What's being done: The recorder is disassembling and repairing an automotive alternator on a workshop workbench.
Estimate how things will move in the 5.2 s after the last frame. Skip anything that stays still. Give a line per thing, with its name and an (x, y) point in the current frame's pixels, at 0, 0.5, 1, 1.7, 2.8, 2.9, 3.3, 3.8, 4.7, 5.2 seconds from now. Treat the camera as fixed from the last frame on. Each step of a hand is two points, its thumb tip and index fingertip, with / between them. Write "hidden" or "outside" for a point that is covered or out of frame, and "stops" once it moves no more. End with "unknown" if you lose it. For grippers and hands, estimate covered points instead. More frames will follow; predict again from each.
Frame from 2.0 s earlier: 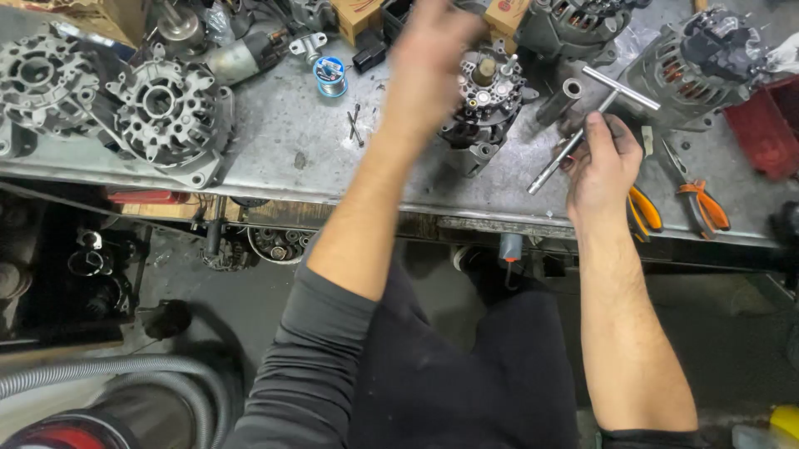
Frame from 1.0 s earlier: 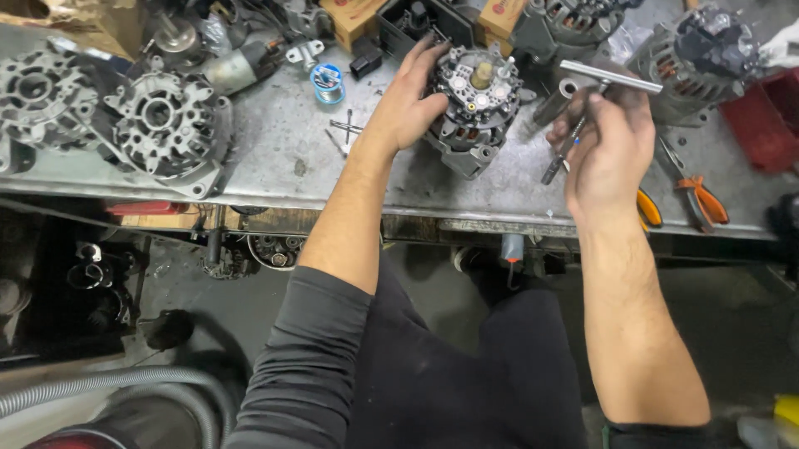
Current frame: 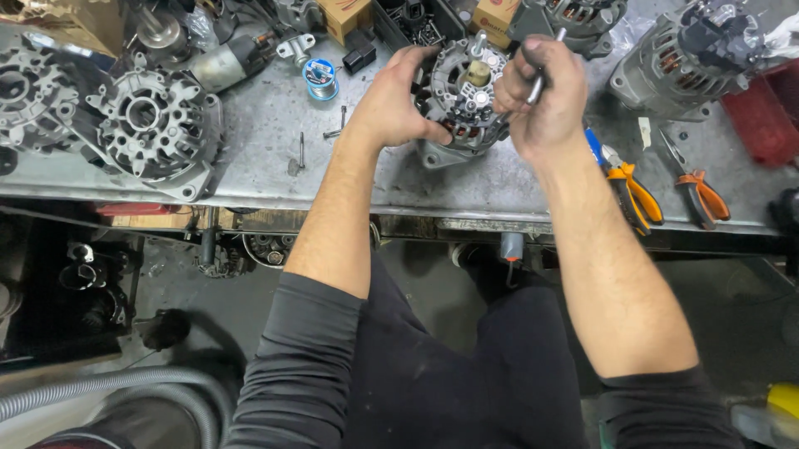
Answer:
T-handle socket wrench: (534, 87) hidden hidden (507, 73) (521, 80) (519, 79) (510, 82) (523, 70) (567, 101) (533, 147)
alternator rear housing with copper stator: (467, 90) (468, 96) (454, 113) (460, 83) (464, 84) (468, 76) (488, 79) (469, 82) (481, 94) (477, 89)
left hand: (445, 143)/(433, 46) (447, 154)/(424, 75) (423, 142)/(448, 58) (493, 126)/(497, 90) (508, 109)/(515, 74) (510, 116)/(507, 93) (502, 104)/(499, 82) (506, 118)/(505, 96) (507, 163)/(496, 42) (503, 144)/(502, 115)
right hand: (540, 42)/(534, 76) (536, 82)/(542, 35) (473, 119)/(481, 103) (517, 71)/(488, 38) (509, 85)/(515, 61) (506, 88)/(510, 73) (498, 94)/(513, 62) (499, 78)/(507, 51) (619, 38)/(595, 45) (532, 153)/(544, 137)

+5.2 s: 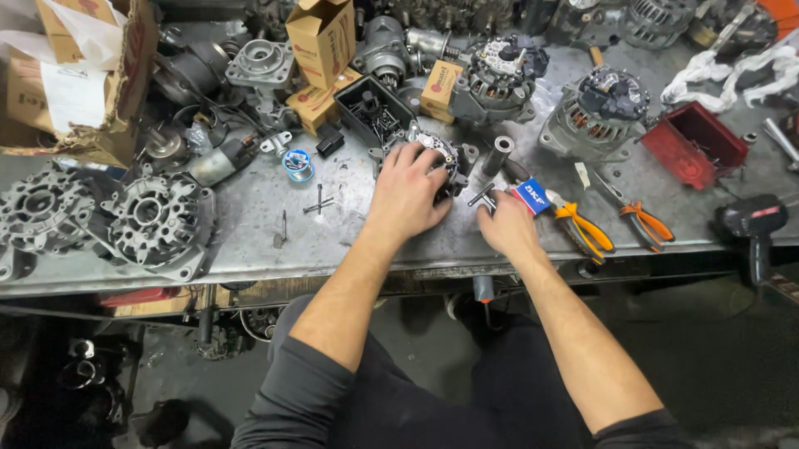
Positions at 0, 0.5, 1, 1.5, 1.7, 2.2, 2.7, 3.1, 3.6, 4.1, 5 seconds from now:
T-handle socket wrench: (488, 202) (476, 205) (485, 226) stops
black-handled screwdriver: (517, 172) (517, 172) (517, 172) (517, 172) (517, 172) (530, 160) (529, 218) (477, 242) (467, 241) (457, 248) hidden
long thin bolt: (317, 207) (317, 207) (317, 207) (317, 207) (317, 207) (317, 207) (336, 226) (342, 234) stops
long thin bolt: hidden hidden hidden hidden hidden (383, 152) (355, 208) (337, 244) stops
left hand: (447, 205)/(441, 182) (449, 200)/(441, 182) (323, 135)/(304, 135) (309, 179)/(292, 184) (327, 150)/(312, 154) (390, 158)/(380, 146) (330, 229)/(311, 216) (349, 201)/(330, 196) (379, 157)/(377, 146) (380, 153)/(377, 149) (371, 142)/(368, 134)
right hand: (481, 208)/(491, 193) (479, 216)/(484, 204) (576, 198)/(596, 189) (598, 209)/(622, 195) (549, 198)/(561, 181) (528, 169)/(544, 164) (525, 225)/(527, 215) (466, 247)/(474, 233) (458, 247)/(466, 239) (453, 256)/(460, 252) (433, 183)/(445, 168)

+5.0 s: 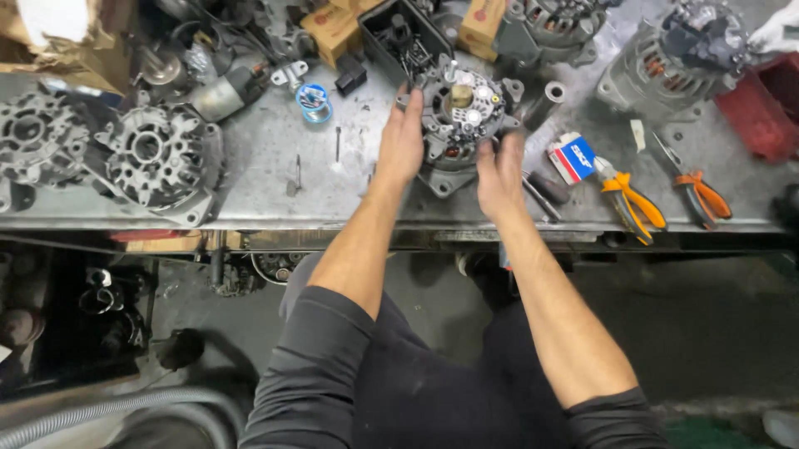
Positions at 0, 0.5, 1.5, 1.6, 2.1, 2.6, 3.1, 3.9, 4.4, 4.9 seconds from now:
alternator rear housing with copper stator: (461, 112) (467, 75) (532, 416) (527, 425) (541, 427) outside outside (491, 447) (570, 443) outside
left hand: (416, 89)/(409, 76) (357, 59)/(417, 35) (462, 383)/(490, 376) (467, 385)/(508, 383) (476, 388)/(495, 390) outside/(539, 404) outside (485, 404)/(524, 400) (525, 428)/(581, 446) (489, 412)/(540, 386)
right hand: (481, 142)/(495, 123) (568, 152)/(614, 17) (627, 426)/(562, 376) (619, 420)/(560, 373) outside outside outside (558, 320)/(504, 301) (643, 445)/(610, 388) outside

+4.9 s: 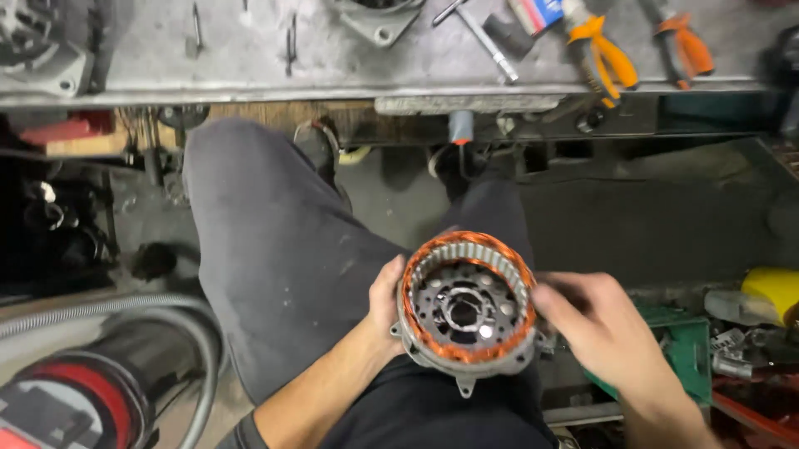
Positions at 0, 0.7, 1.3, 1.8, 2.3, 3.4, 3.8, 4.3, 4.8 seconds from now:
alternator rear housing with copper stator: (467, 306) (444, 356) (469, 272) (483, 273) (487, 274) (495, 302) (477, 349) (471, 330) (475, 333)
left hand: (398, 255)/(461, 238) (388, 274)/(476, 277) (424, 271)/(409, 224) (464, 310)/(414, 232) (478, 325)/(417, 250) (426, 265)/(420, 262) (456, 288)/(461, 265) (437, 283)/(468, 274) (441, 281)/(471, 273)
right hand: (535, 292)/(520, 294) (628, 376)/(573, 355) (530, 303)/(511, 240) (563, 304)/(514, 249) (565, 274)/(513, 252) (543, 274)/(483, 249) (516, 287)/(458, 265) unknown

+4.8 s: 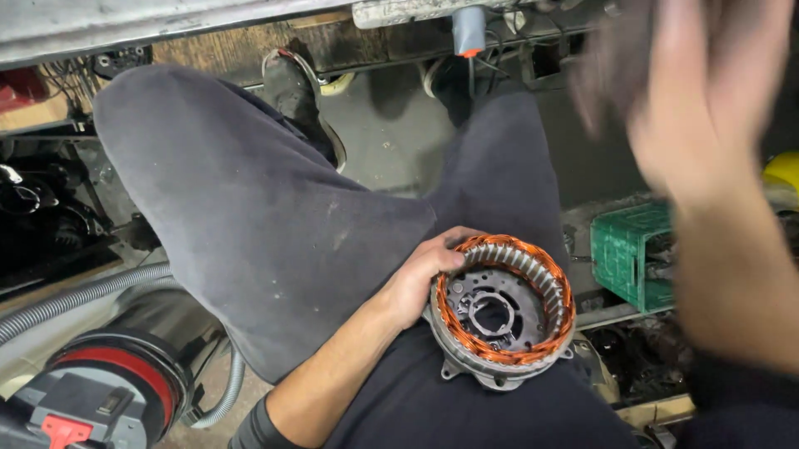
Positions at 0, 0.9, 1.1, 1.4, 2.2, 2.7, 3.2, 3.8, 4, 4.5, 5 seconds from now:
alternator rear housing with copper stator: (502, 309) (511, 308) (513, 308) (514, 308) (515, 309) (523, 310) (538, 307) (536, 305) (534, 306) (537, 298) (505, 302)
black-handled screwdriver: (612, 62) hidden hidden hidden hidden (525, 286) (516, 279) hidden hidden hidden (543, 290)
left hand: (459, 256)/(492, 240) (471, 261)/(502, 239) (473, 263)/(503, 239) (473, 264)/(503, 240) (476, 267)/(503, 238) (482, 274)/(504, 240) (492, 276)/(513, 239) (492, 283)/(511, 239) (495, 286)/(511, 240) (484, 275)/(503, 239) (450, 253)/(491, 230)
right hand: (676, 183)/(675, 151) (523, 283)/(540, 273) (517, 280)/(530, 270) (523, 284)/(536, 273) (525, 290)/(556, 297) (532, 305)/(558, 302) (537, 329)/(542, 309) (524, 316)/(536, 306) (522, 323)/(526, 311) (504, 337)/(508, 316) (546, 308)/(542, 292)

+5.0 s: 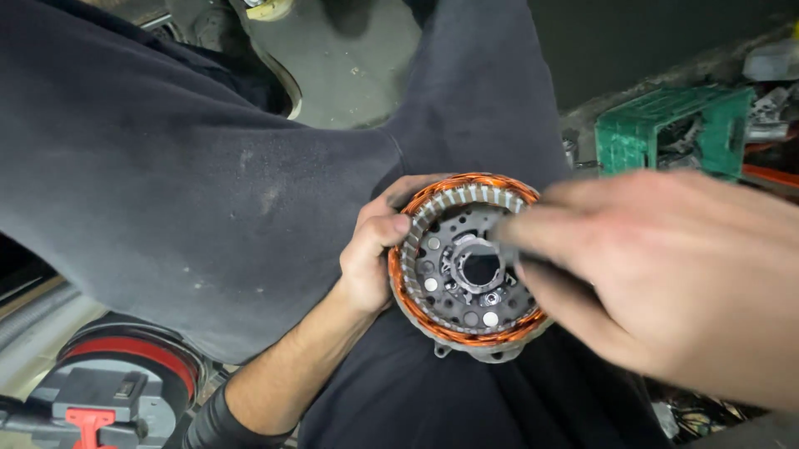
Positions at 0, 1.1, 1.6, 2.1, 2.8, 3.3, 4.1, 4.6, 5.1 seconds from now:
alternator rear housing with copper stator: (474, 264) (470, 257) (489, 263) (488, 261) (480, 276) (439, 300) hidden hidden outside
black-handled screwdriver: (509, 252) hidden (487, 206) (477, 191) (615, 173) (633, 167) outside hidden hidden
left hand: (400, 221)/(452, 181) (403, 219)/(451, 175) (409, 222)/(455, 181) (414, 226)/(454, 181) (393, 240)/(450, 180) (362, 248)/(444, 214) unknown
right hand: (513, 275)/(510, 253) (498, 269)/(511, 256) (488, 221)/(488, 222) (476, 208)/(487, 213) (623, 202)/(603, 172) (647, 186)/(641, 145) outside (589, 5)/outside outside

